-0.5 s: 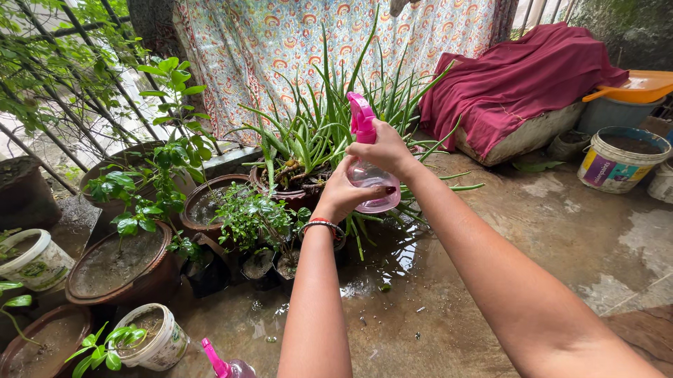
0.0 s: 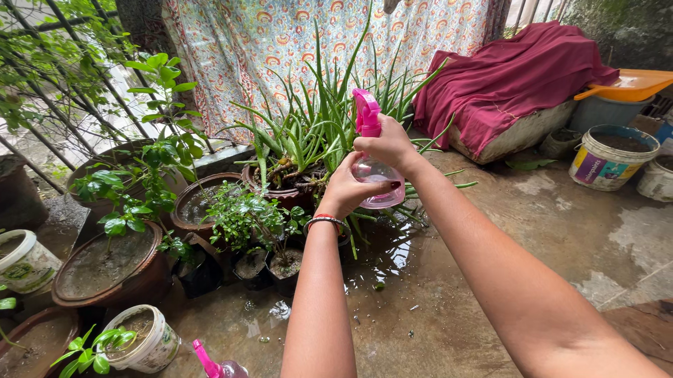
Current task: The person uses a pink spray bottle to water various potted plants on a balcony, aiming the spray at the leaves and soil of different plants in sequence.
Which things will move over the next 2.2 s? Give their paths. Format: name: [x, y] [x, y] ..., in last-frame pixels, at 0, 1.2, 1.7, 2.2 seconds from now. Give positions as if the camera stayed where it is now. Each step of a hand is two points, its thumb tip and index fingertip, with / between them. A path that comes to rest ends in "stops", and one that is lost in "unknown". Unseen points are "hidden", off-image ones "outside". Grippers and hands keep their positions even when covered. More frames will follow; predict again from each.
pink spray bottle: [374, 160] [348, 169] [312, 179] [294, 184]
left hand: [391, 186]/[371, 153] [363, 195]/[348, 163] [331, 206]/[314, 174] [313, 214]/[297, 179]
right hand: [359, 144]/[363, 132] [330, 156]/[335, 144] [296, 165]/[302, 156] [275, 173]/[284, 163]

